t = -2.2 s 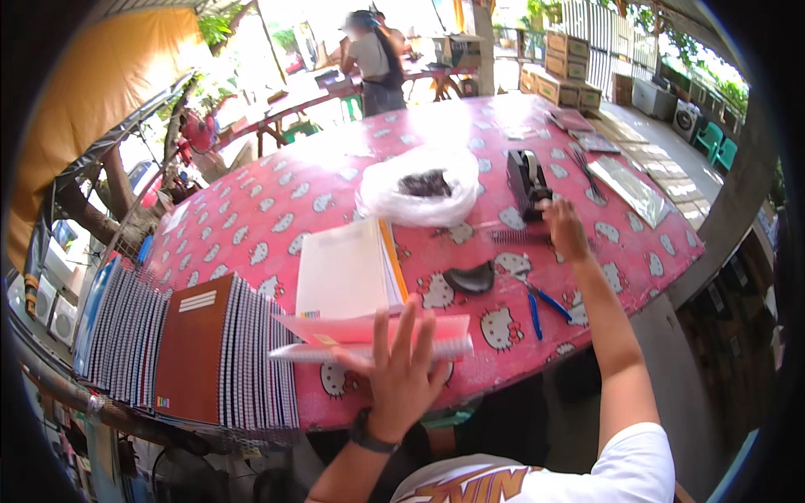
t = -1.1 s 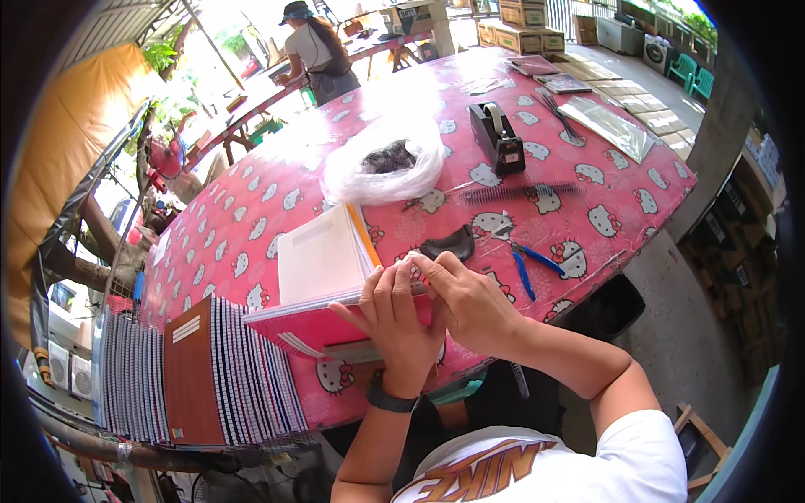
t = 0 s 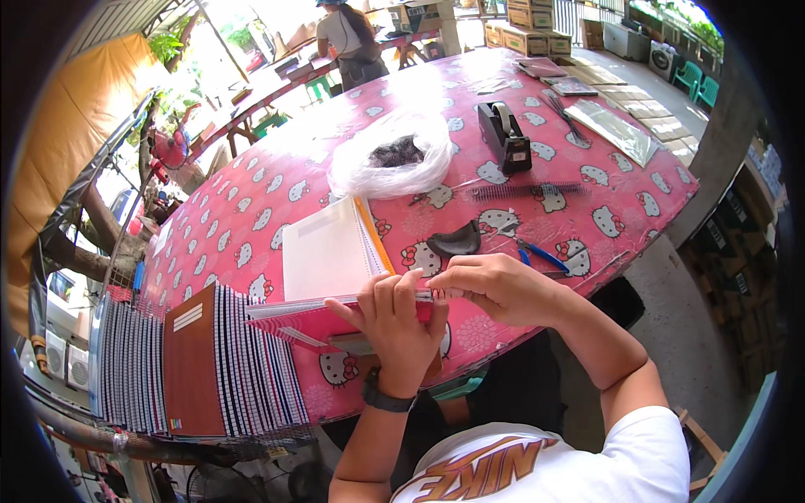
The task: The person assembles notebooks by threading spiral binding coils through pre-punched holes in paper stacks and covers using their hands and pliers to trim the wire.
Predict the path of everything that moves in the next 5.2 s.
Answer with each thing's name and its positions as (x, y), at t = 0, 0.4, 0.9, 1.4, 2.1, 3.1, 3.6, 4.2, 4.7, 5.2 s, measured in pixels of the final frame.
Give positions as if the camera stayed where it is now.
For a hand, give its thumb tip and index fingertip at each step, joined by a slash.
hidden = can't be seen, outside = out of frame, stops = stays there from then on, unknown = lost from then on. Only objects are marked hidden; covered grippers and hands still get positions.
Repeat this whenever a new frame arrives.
pink notebook: (330, 323) (327, 319) (328, 322) (323, 324) (321, 323) (322, 321) (326, 324) (337, 326) (341, 325) (355, 321)
black rubber pad: (455, 240) (455, 240) (455, 240) (455, 240) (454, 246) (456, 249) (430, 272) (395, 286) (373, 280) (364, 264)
black spiral coil: (459, 294) (451, 291) (453, 292) (463, 322) (488, 314) (497, 288) (464, 299) (428, 307) (429, 307) (404, 298)
left hand: (440, 291)/(419, 273) (439, 290)/(413, 268) (443, 289)/(419, 263) (433, 325)/(430, 312) (433, 317)/(425, 307) (429, 312)/(414, 299) (407, 318)/(381, 305) (372, 321)/(344, 305) (371, 325)/(322, 292) (300, 318)/(255, 300)
right hand: (453, 298)/(433, 288) (451, 294)/(430, 285) (451, 300)/(435, 281) (465, 327)/(465, 323) (451, 266)/(462, 232) (490, 245)/(449, 256) (445, 275)/(433, 266) (411, 275)/(399, 275) (389, 282)/(377, 279) (370, 269)/(361, 266)

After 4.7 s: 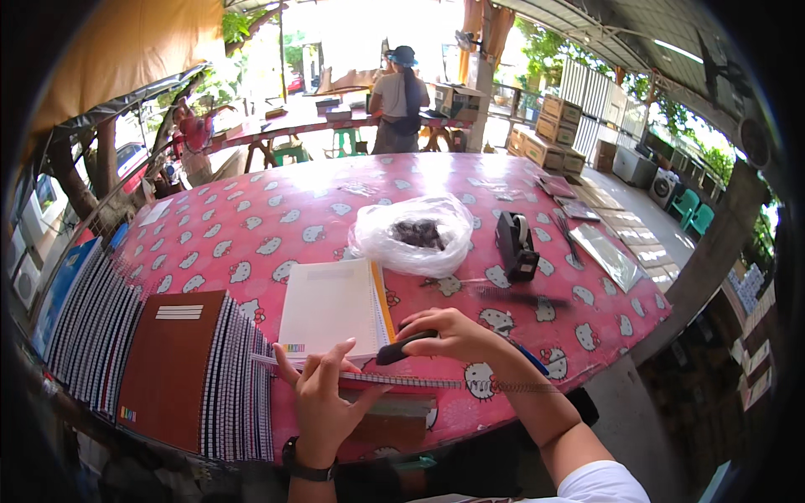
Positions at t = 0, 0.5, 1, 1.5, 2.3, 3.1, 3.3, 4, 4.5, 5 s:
pink notebook: (358, 381) (370, 378) (377, 380) (385, 369) (381, 365) (391, 357) (393, 356) (402, 345) (401, 353) (374, 356)
black rubber pad: (400, 348) (392, 333) (377, 337) (350, 340) (311, 322) hidden hidden hidden hidden (439, 322)
blue-handled pliers: (531, 360) hidden hidden hidden hidden (519, 358) (527, 361) (355, 413) (422, 399) (505, 366)
black spiral coil: (447, 384) (429, 369) (424, 370) (407, 360) (384, 353) (389, 341) (390, 336) (394, 330) (393, 338) (368, 325)
wooden notebook stand: (392, 419) (392, 419) (392, 419) (392, 419) (392, 419) (397, 399) (404, 397) (414, 374) (408, 390) (408, 390)
left hand: (386, 388)/(350, 345) (310, 362)/(262, 327) (308, 362)/(273, 328) (292, 355)/(274, 334) (285, 354)/(277, 332) (352, 397)/(335, 394) (333, 383)/(314, 369) (337, 383)/(324, 373) (332, 384)/(323, 374) (299, 403)/(295, 394)
right hand: (418, 354)/(400, 349) (404, 338)/(387, 332) (388, 331)/(364, 332) (364, 336)/(343, 335) (328, 321)/(319, 316) (507, 370)/(531, 346) (520, 373)/(526, 355) (364, 432)/(359, 393) (422, 404)/(417, 374) (501, 373)/(509, 353)

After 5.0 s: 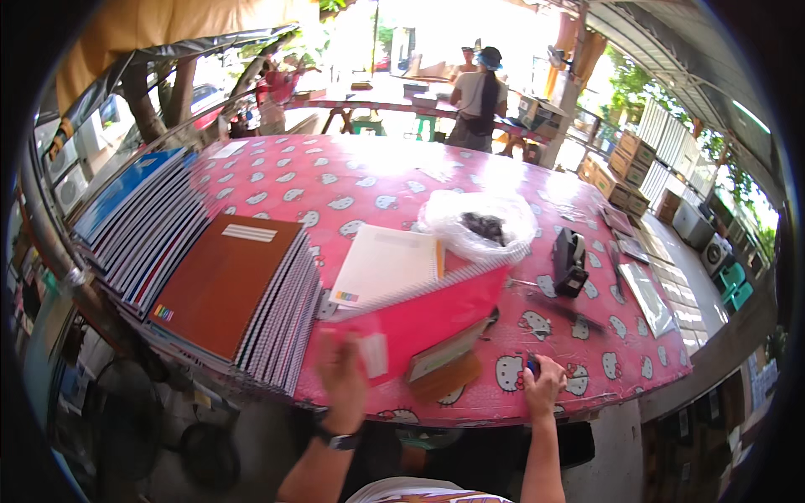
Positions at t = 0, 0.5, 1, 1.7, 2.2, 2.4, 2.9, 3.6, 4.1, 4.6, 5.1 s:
pink notebook: (421, 321) (215, 287) (224, 279) stops
blue-handled pliers: (533, 367) (536, 371) (536, 384) stops
black spiral coil: (428, 288) (175, 248) (179, 262) stops
left hand: (345, 341)/(344, 332) (136, 306)/(138, 299) (170, 332)/(163, 318) (196, 335)/(204, 341) (198, 340)/(207, 345) (196, 336)/(208, 338) (193, 335)/(208, 335) (196, 342)/(207, 344) stops
right hand: (527, 373)/(540, 356) (522, 373)/(534, 355) (511, 340)/(519, 323) (398, 323)/(397, 303) (404, 316)/(401, 305) (397, 317)/(410, 292) (424, 296)/(447, 275) (406, 302)/(415, 266) (359, 322)/(345, 303) (359, 313)/(348, 306) (355, 314)/(345, 310)

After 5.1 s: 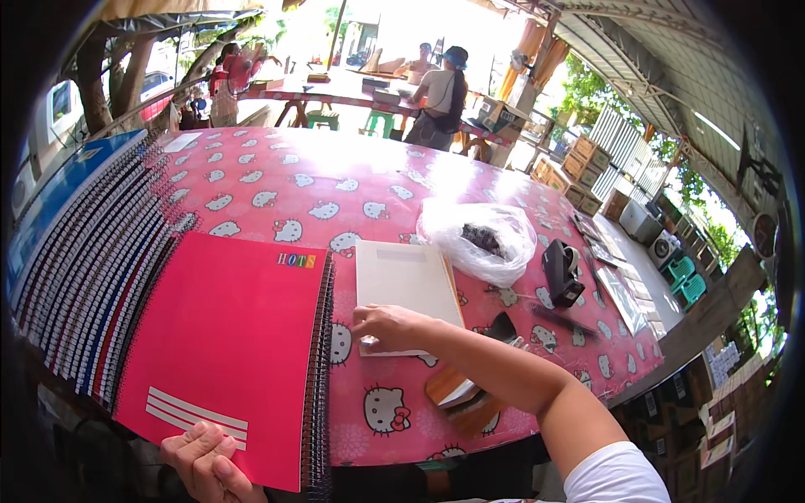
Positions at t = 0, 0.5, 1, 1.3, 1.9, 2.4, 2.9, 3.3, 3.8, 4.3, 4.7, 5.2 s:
white notebook: (405, 292) (406, 291) (406, 290) (476, 217) (468, 367) (462, 322) (481, 298) (477, 299) (471, 345) (422, 367) (445, 382) (502, 377)
left hand: (216, 457)/(224, 448) (217, 456)/(223, 447) (201, 470)/(209, 463) (432, 491)/(408, 475) (420, 387)/(394, 356) (456, 383)/(439, 361) (502, 361)/(491, 335) (498, 372)/(484, 346) (435, 389)/(419, 365) (365, 357)/(321, 319) (366, 349)/(352, 330) (472, 391)/(414, 360)
right hand: (368, 350)/(355, 345) (370, 344)/(362, 336) (397, 265)/(399, 261) (565, 265)/(565, 260) (561, 385)/(559, 364) (536, 339)/(528, 332) (520, 317)/(512, 308) (520, 316)/(515, 307) (512, 372)/(508, 357) (486, 419)/(499, 385) (543, 322)/(547, 313) (539, 330)/(541, 322)

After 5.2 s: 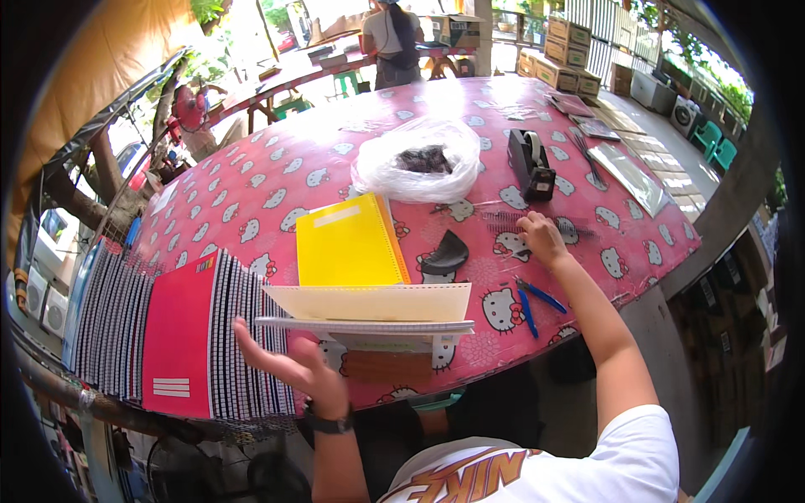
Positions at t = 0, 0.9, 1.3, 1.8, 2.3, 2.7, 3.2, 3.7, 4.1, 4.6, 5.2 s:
white notebook: (367, 317) (348, 314) (351, 310) (350, 310) (354, 310) (340, 313) (339, 318) (340, 313) (330, 316) stops
black rubber pad: (445, 254) (445, 254) (445, 254) (445, 254) (445, 254) (445, 254) (444, 259) (630, 286) (566, 328) (503, 359) (492, 311)
black spiral coil: (528, 224) (526, 242) (512, 280) (508, 282) (510, 289) (506, 301) (503, 328) (514, 318) (501, 316) (495, 321) (512, 318)
left hand: (315, 338)/(254, 319) (465, 301)/(451, 271) (467, 298)/(457, 264) (471, 299)/(460, 266) (470, 302)/(460, 267) (469, 322)/(465, 297) (474, 327)/(462, 321) (468, 318)/(461, 316) (469, 318)/(462, 301) (467, 314)/(454, 309) (457, 315)/(449, 305)
right hand: (522, 235)/(520, 226) (513, 265)/(491, 236) (498, 287)/(491, 276) (499, 285)/(491, 281) (503, 290)/(494, 286) (500, 312)/(482, 285) (447, 281)/(449, 236) (595, 293)/(568, 271) (597, 440)/(565, 461) (503, 350)/(499, 342) (488, 332)/(493, 293)

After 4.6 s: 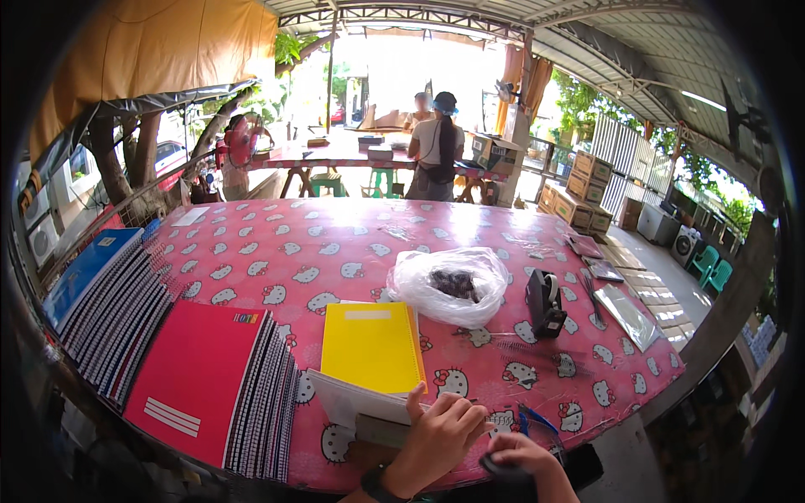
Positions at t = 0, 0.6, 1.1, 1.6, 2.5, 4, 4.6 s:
white notebook: (362, 404) (364, 402) (367, 402) (362, 416) (409, 425) (415, 415) (421, 416)
black rubber pad: (503, 467) (495, 427) (497, 395) (508, 410) (466, 394) (413, 377) (387, 370)
black spiral coil: (516, 431) (519, 433) (522, 429) (496, 428) (468, 423) (450, 408) (437, 406)
left hand: (493, 424)/(483, 419) (484, 424)/(480, 415) (485, 425)/(479, 416) (462, 431)/(446, 423) (432, 423)/(417, 409) (357, 395)/(345, 384) (347, 389)/(334, 366)
right hand: (506, 458)/(501, 452) (489, 444)/(498, 412) (490, 408)/(505, 383) (544, 408)/(498, 413) (500, 405)/(468, 398) (433, 386)/(418, 376) (398, 374)/(388, 362)

